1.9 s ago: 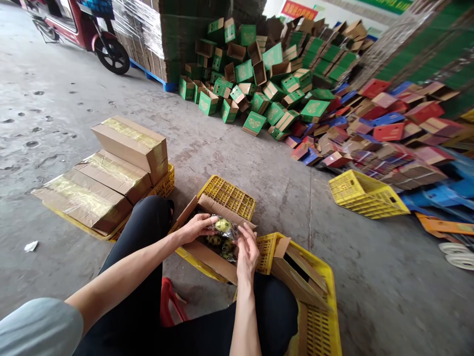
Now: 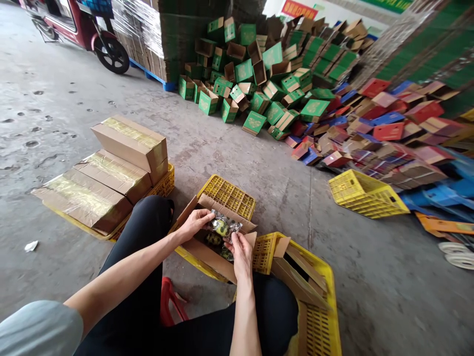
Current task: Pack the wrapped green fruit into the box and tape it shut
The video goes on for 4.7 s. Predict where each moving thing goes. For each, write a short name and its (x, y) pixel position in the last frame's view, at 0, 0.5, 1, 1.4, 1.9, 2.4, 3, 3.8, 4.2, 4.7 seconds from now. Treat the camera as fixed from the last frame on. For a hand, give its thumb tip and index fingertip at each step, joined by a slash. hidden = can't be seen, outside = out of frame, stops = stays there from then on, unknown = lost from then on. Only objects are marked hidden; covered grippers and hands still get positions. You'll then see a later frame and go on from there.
left hand: (217, 214)/(214, 221) (221, 225)/(222, 206) (222, 224)/(224, 218) (221, 225)/(222, 221) (221, 228)/(223, 221) (220, 231)/(226, 213) (221, 225)/(217, 227) (220, 220)/(221, 221) (220, 221)/(222, 224) (220, 217)/(221, 214)
right hand: (234, 232)/(230, 231) (237, 232)/(234, 232) (239, 232)/(243, 225) (239, 232)/(240, 226) (242, 233)/(242, 227) (242, 234)/(241, 231) (240, 231)/(234, 235) (234, 234)/(232, 241) (234, 233)/(231, 244) (239, 233)/(237, 226)

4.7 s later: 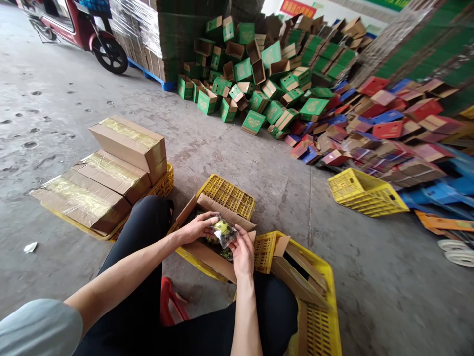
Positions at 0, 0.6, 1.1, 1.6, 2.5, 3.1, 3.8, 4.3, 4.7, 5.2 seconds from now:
plastic-wrapped green fruit: (223, 230) (225, 230) (227, 231) (214, 217) (213, 220) hidden hidden hidden hidden hidden
plastic-wrapped green fruit: hidden hidden hidden hidden (229, 241) (227, 236) (227, 231) (226, 234) (226, 233) (222, 232)
left hand: (219, 217)/(220, 214) (220, 218)/(225, 230) (222, 231)/(227, 228) (216, 218)/(213, 215) (214, 218)/(213, 211) (208, 237)/(212, 233) (225, 239)/(225, 238) (223, 239)/(224, 227) (222, 237)/(222, 226) (220, 225)/(222, 226)
right hand: (238, 232)/(236, 226) (237, 232)/(235, 231) (236, 232)/(234, 233) (224, 235)/(219, 235) (206, 238)/(202, 236) (238, 230)/(232, 230) (244, 231)/(238, 232) (239, 231)/(234, 230) (237, 231)/(234, 225) (231, 233)/(229, 226)

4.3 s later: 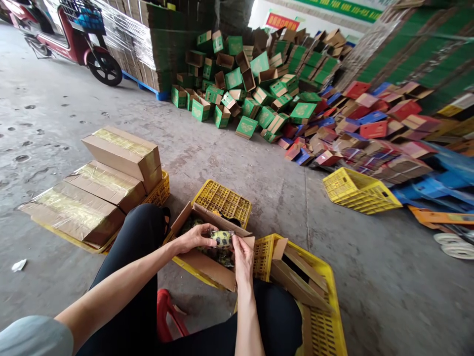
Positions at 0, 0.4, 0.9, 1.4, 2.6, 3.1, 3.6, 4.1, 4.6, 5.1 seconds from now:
left hand: (218, 244)/(219, 232) (217, 242)/(217, 231) (214, 231)/(217, 231) (214, 233)/(218, 221) (214, 230)/(218, 223) (214, 227)/(217, 227) (214, 229)/(219, 228) (214, 235)/(216, 221) (217, 242)/(216, 232) (215, 231)/(215, 231)
right hand: (234, 235)/(230, 234) (232, 236)/(229, 229) (226, 237)/(225, 231) (221, 241)/(225, 230) (228, 239)/(228, 238) (227, 238)/(224, 231) (227, 241)/(227, 232) (230, 238)/(228, 231) (226, 237)/(224, 231) (225, 238)/(225, 228)

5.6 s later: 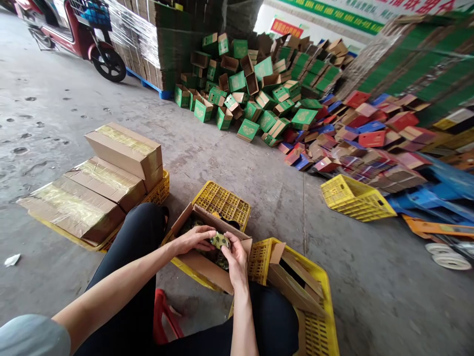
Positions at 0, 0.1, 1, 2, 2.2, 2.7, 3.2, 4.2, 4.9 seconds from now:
plastic-wrapped green fruit: (219, 240) (219, 239) (215, 241) (207, 233) hidden hidden hidden hidden hidden
left hand: (216, 232)/(217, 232) (216, 237)/(217, 233) (214, 239)/(217, 226) (197, 235)/(211, 224) (198, 237)/(212, 226) (201, 245)/(212, 233) (215, 245)/(216, 229) (217, 239)/(218, 234) (214, 226)/(210, 229)
right hand: (223, 245)/(226, 232) (222, 245)/(225, 231) (221, 243)/(226, 230) (204, 238)/(199, 235) (215, 242)/(218, 229) (215, 239)/(217, 232) (231, 237)/(229, 235) stops

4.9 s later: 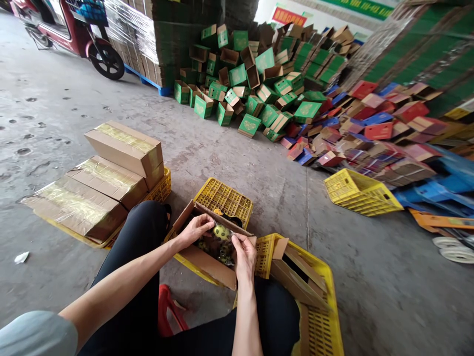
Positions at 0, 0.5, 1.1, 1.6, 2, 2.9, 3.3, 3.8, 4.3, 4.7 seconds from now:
left hand: (216, 223)/(212, 225) (214, 221)/(216, 224) (216, 230)/(217, 222) (218, 233)/(216, 227) (217, 224)/(210, 226) (216, 236)/(220, 220) (216, 231)/(218, 227) (217, 239)/(220, 226) stops

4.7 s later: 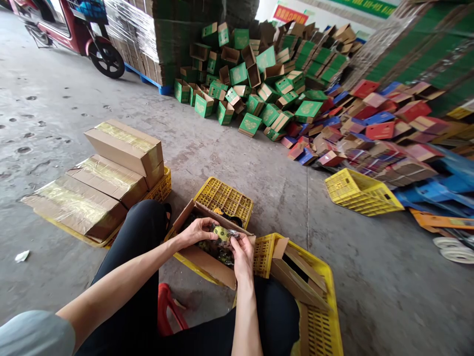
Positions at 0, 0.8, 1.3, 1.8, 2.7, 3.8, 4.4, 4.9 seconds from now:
left hand: (219, 238)/(219, 227) (220, 240)/(219, 227) (218, 228)/(222, 226) (217, 230)/(218, 225) (215, 227)/(215, 229) stops
right hand: (232, 236)/(233, 235) (232, 235)/(231, 230) (233, 235)/(232, 233) (239, 235)/(233, 228) (228, 237)/(238, 222) (228, 234)/(225, 235) (233, 234)/(230, 231) (228, 236)/(226, 232)

